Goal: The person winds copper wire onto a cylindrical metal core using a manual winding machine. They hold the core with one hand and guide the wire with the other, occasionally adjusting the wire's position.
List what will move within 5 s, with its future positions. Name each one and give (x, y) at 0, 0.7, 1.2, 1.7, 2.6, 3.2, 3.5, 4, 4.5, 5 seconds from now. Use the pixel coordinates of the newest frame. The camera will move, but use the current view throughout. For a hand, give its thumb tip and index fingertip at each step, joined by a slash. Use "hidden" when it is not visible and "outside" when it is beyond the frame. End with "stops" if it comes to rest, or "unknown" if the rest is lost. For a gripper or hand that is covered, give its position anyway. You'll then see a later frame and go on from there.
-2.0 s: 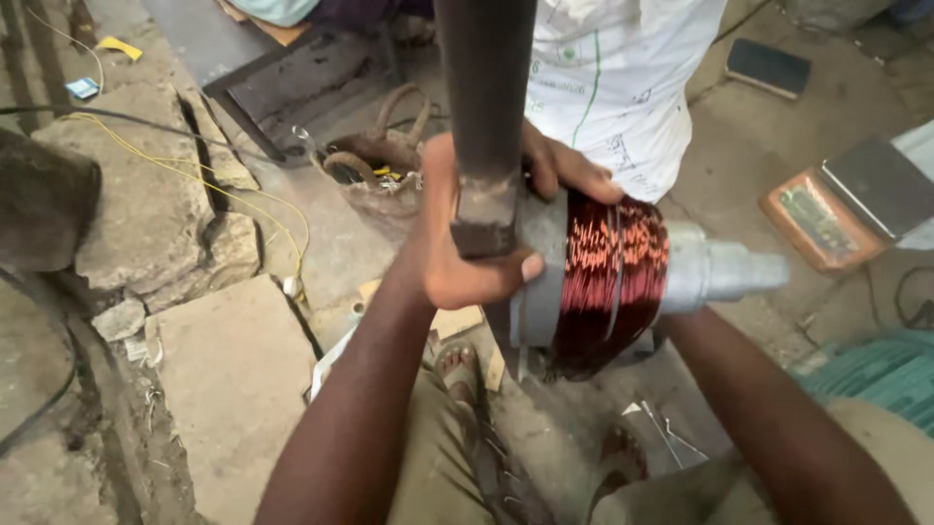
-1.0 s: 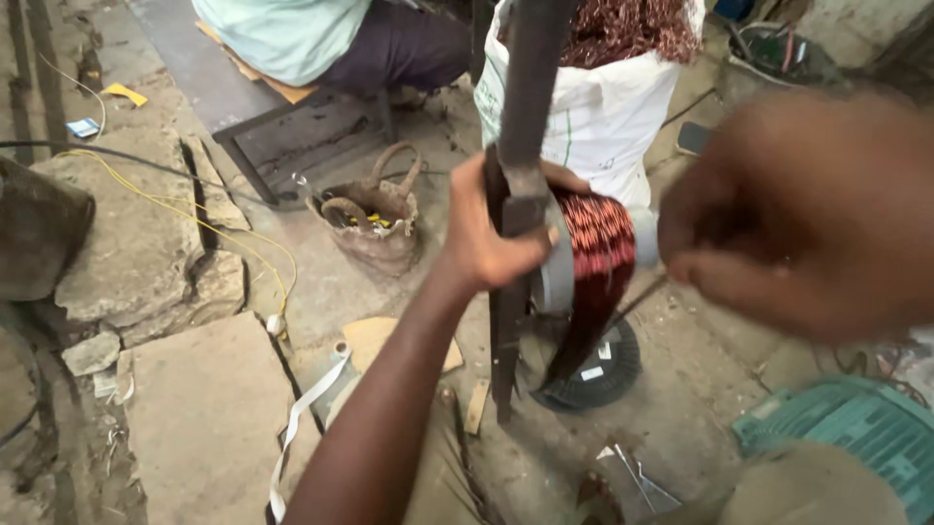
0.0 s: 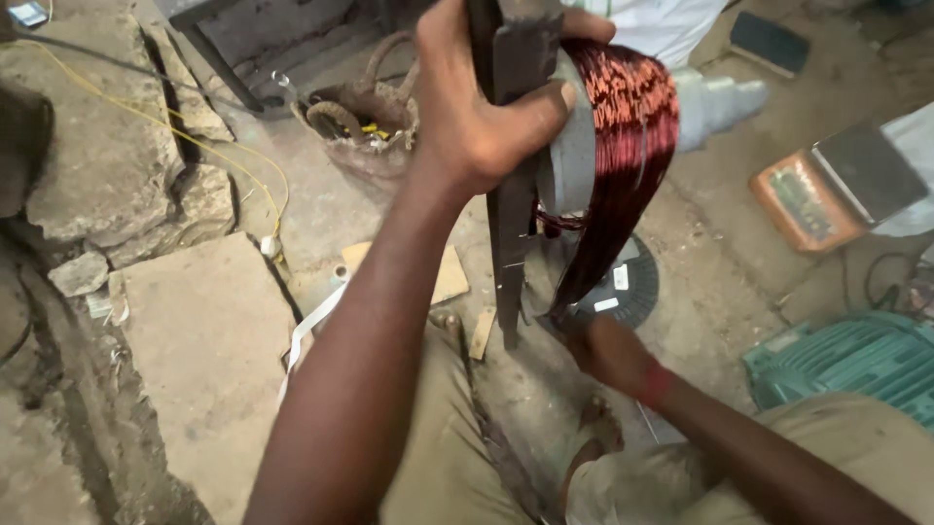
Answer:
metal winding frame with stepped core and copper coil: (595, 131) (630, 117) (646, 312) (647, 351) (648, 335) (619, 321) (645, 338) (663, 343) (655, 338) (645, 334)
loose copper wire strands: (552, 322) (618, 347) (628, 434) (716, 413) (703, 363) (779, 378) (797, 373) (777, 367) (765, 371) (734, 322)
left hand: (552, 91)/(547, 12) (611, 65)/outside (622, 348)/(557, 258) (623, 391)/(561, 289) (615, 379)/(554, 278) (591, 361)/(542, 269) (615, 379)/(550, 290) (634, 391)/(565, 287) (629, 385)/(558, 288) (620, 390)/(548, 285)
right hand: (558, 332)/(555, 322) (652, 372)/(641, 361) (641, 510)/(636, 467) (788, 502)/(798, 473) (776, 338)/(750, 304) (867, 369)/(868, 364) (893, 394)/(879, 384) (859, 370)/(842, 361) (866, 374)/(855, 351) (851, 311)/(850, 275)

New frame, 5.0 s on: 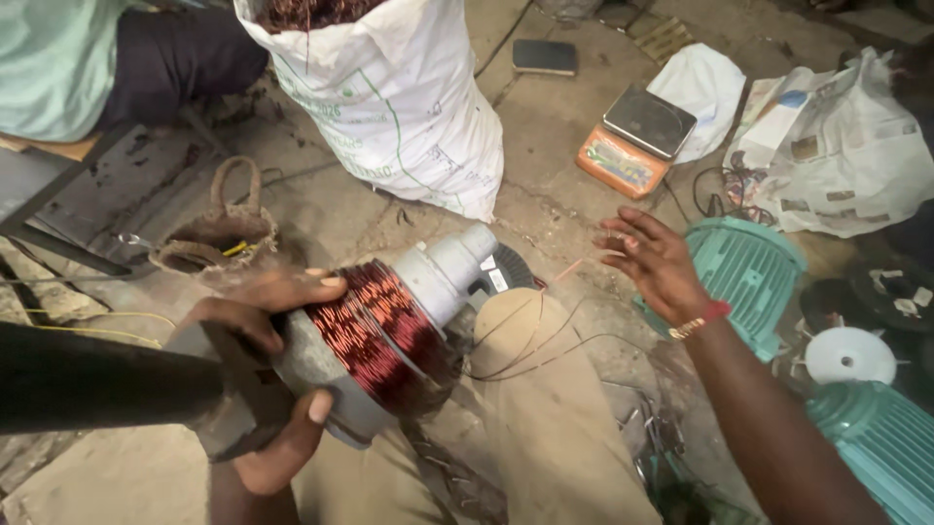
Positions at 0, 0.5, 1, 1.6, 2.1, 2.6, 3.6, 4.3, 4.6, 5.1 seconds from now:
loose copper wire strands: (569, 284) (547, 286) (577, 311) (587, 306) (600, 303) (591, 307) (619, 302) (531, 323) (508, 329) (516, 354)
left hand: (336, 391)/(273, 340) (340, 387)/(273, 347) (351, 407)/(282, 358) (334, 387)/(263, 344) (335, 385)/(261, 340) (327, 388)/(255, 347) (335, 391)/(273, 344) (325, 388)/(264, 340) (334, 370)/(282, 323) (325, 393)/(280, 324)
right hand: (630, 240)/(621, 214) (615, 234)/(594, 224) (626, 273)/(622, 282) (629, 330)/(630, 304) (644, 313)/(648, 314) (640, 322)/(636, 323) (643, 325)/(650, 316) (684, 297)/(684, 292) (671, 249)/(671, 251) (691, 261)/(692, 272)

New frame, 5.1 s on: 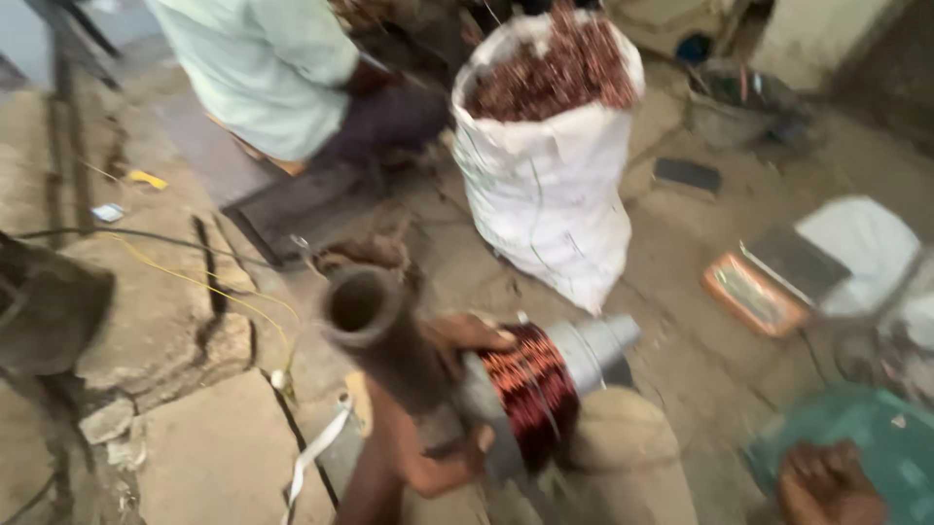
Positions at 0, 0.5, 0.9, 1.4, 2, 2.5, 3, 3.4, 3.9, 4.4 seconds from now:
metal winding frame with stepped core and copper coil: (514, 401) (513, 400) (498, 409) (459, 434) (436, 448) (417, 470) (447, 458) (461, 415) (508, 312) (526, 268)
loose copper wire strands: (642, 464) (654, 448) (654, 448) (654, 448) (529, 364) (541, 371) (539, 373) (508, 390) (524, 437) (554, 433)
left hand: (479, 434)/(463, 361) (487, 438)/(454, 380) (463, 442)/(435, 390) (410, 464)/(387, 410) (323, 443)/(329, 443) (289, 440)/(279, 460) (326, 447)/(317, 470) (423, 453)/(401, 395) (479, 310)/(464, 263) (500, 246)/(488, 211)
right hand: (839, 432)/(838, 445) (867, 466)/(861, 447) (892, 491)/(886, 475) (542, 358)/(527, 328) (527, 434)/(488, 392) (523, 425)/(498, 407) (526, 388)/(522, 398) (500, 423)/(500, 431) (514, 433)/(518, 432) (614, 445)/(619, 441)

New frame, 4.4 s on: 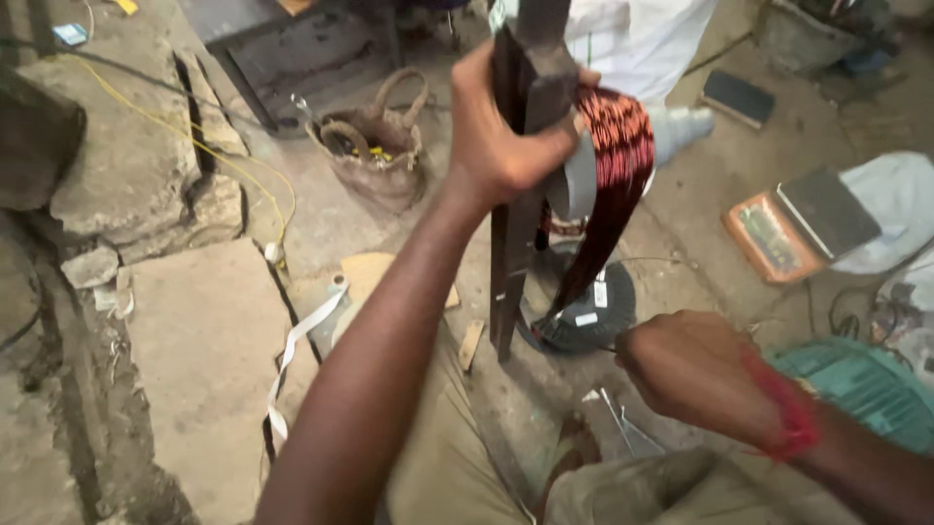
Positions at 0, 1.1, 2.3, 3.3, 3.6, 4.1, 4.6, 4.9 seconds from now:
metal winding frame with stepped core and copper coil: (595, 153) (615, 155) (614, 204) (565, 201) (575, 156) (591, 141) (604, 167) (600, 193)
loose copper wire strands: (595, 347) (628, 267) (649, 86) (540, 307) (528, 331) (624, 310) (651, 70) (609, 51)
left hand: (570, 119)/(564, 69) (600, 126)/(585, 76) (572, 201)/(590, 125) (522, 187)/(520, 132) (534, 140)/(532, 77) (553, 113)/(556, 58) (578, 149)/(587, 92) (555, 187)/(566, 76)
right hand: (633, 365)/(637, 362) (693, 282)/(704, 278) (604, 131)/(608, 145) (540, 288)/(533, 291) (523, 345)/(520, 342) (659, 340)/(666, 342) (671, 96)/(672, 101) (597, 138)/(591, 143)

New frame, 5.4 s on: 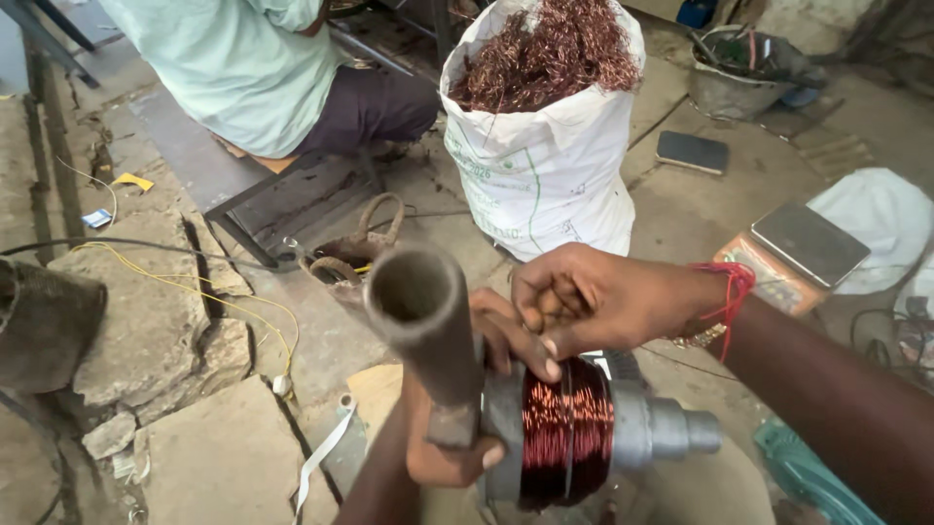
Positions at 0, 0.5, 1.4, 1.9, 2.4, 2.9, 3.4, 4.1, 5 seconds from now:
metal winding frame with stepped core and copper coil: (543, 430) (541, 439) (546, 444) (547, 444) (543, 441) (547, 445) (518, 368) (539, 252) (562, 310)
loose copper wire strands: (566, 372) (571, 345) (609, 337) (647, 313) (587, 344) (601, 317) (588, 378) (575, 439) (562, 245)
left hand: (493, 450)/(495, 366) (481, 458)/(492, 374) (487, 467)/(490, 388) (487, 467)/(490, 384) (486, 461)/(491, 380) (489, 472)/(498, 387) (480, 376)/(465, 317) (508, 227)/(492, 196) (543, 300)/(535, 236)
right hand: (544, 360)/(540, 338) (636, 371)/(594, 377) (673, 407)/(641, 369) (714, 348)/(690, 304) (632, 364)/(616, 368) (637, 318)/(626, 321) (520, 352)/(523, 367) (599, 443)/(613, 443) (566, 227)/(558, 224)

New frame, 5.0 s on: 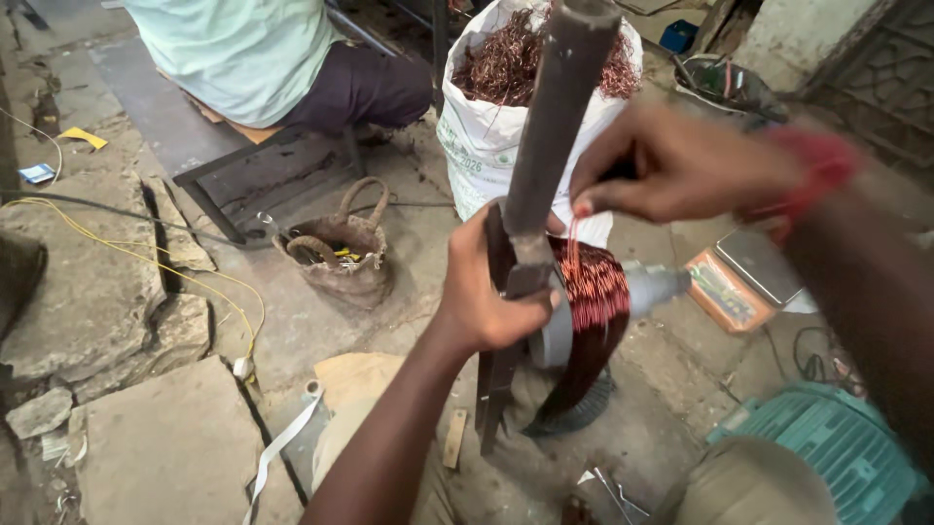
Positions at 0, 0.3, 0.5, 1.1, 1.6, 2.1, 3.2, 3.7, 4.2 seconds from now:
metal winding frame with stepped core and copper coil: (574, 299) (561, 309) (544, 313) (513, 273) (517, 253) (579, 329) (562, 392) (575, 390) (585, 389)
loose copper wire strands: (574, 236) (552, 250) (542, 302) (521, 418) (574, 412) (569, 246) hidden hidden hidden
white cloth tape: (271, 452) (271, 452) (271, 452) (271, 452) (271, 452) (271, 452) (271, 452) outside outside
left hand: (556, 288)/(551, 225) (526, 303)/(540, 235) (511, 305)/(525, 241) (479, 250)/(465, 197) (488, 232)/(476, 189) (545, 321)/(552, 231) (528, 397)/(508, 333) unknown
right hand: (581, 218)/(570, 216) (551, 248)/(532, 246) (539, 281)/(525, 280) (510, 409)/(507, 410) (606, 412)/(612, 408) (573, 221)/(560, 209) (670, 419)/(674, 411) outside outside

